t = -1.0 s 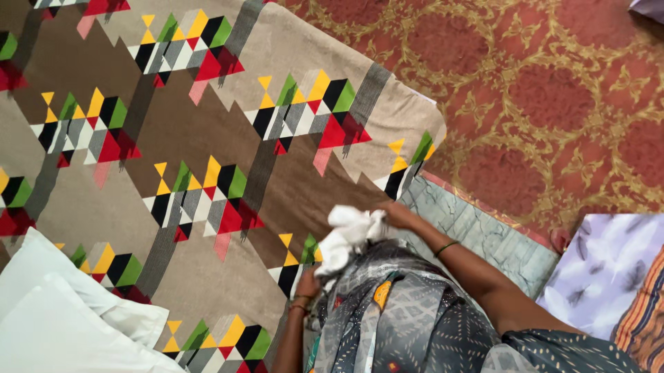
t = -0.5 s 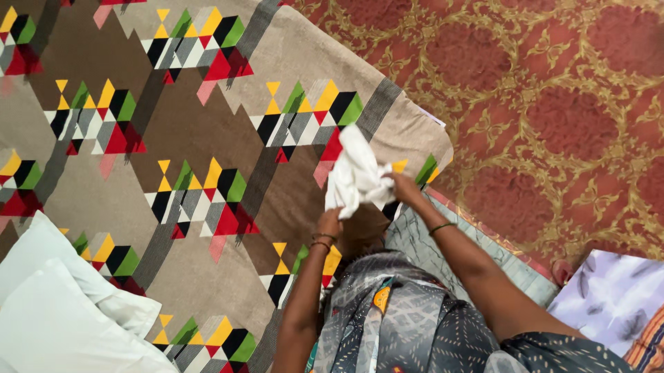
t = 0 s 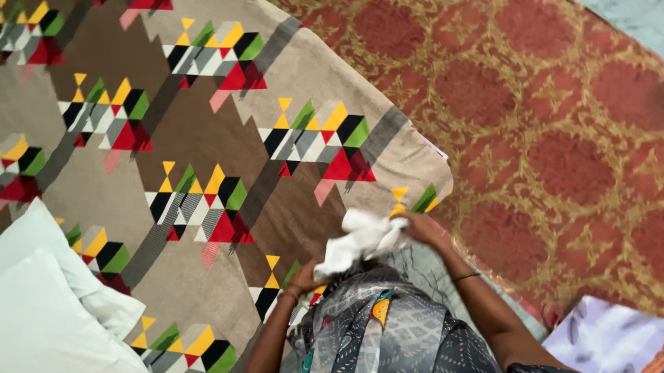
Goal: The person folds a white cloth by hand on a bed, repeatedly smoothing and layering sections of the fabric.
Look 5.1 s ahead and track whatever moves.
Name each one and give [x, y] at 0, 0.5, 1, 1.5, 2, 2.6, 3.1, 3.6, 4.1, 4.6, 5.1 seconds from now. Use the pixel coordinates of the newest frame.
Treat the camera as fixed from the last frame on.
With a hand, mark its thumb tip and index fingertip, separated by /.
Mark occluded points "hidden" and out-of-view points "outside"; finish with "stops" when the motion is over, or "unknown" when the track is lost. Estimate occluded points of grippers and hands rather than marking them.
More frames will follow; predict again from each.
white cloth: [361, 239] [367, 204] [312, 288] [283, 315] [221, 332] [265, 363] [207, 317] [245, 347] outside outside outside
left hand: [330, 282]/[323, 261] [349, 248]/[353, 229] [279, 330]/[279, 314] [268, 348]/[265, 331] [205, 366]/[194, 357] outside [213, 369]/[205, 356] outside/[214, 362] outside outside outside
right hand: [402, 231]/[392, 219] [397, 213]/[393, 203] [352, 262]/[337, 252] [311, 320]/[300, 306] [256, 306]/[242, 297] [298, 356]/[281, 354] [251, 319]/[236, 311] [270, 320]/[257, 313] outside/[227, 370] outside outside

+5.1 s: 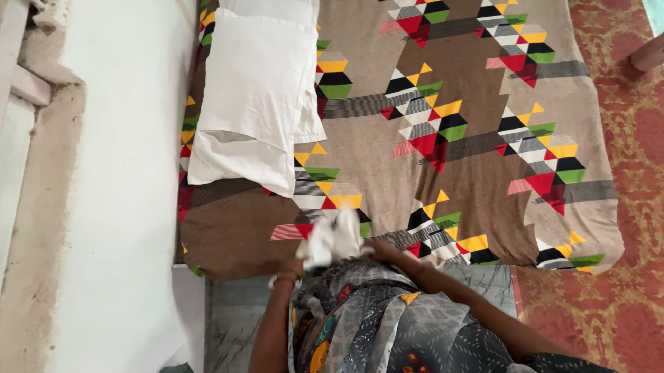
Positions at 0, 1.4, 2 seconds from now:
white cloth: [333, 239] [355, 165] [368, 229]
left hand: [303, 267]/[314, 255] [298, 191]/[305, 174] [321, 239]/[324, 229]
right hand: [361, 257]/[354, 244] [413, 183]/[406, 168] [412, 233]/[406, 220]

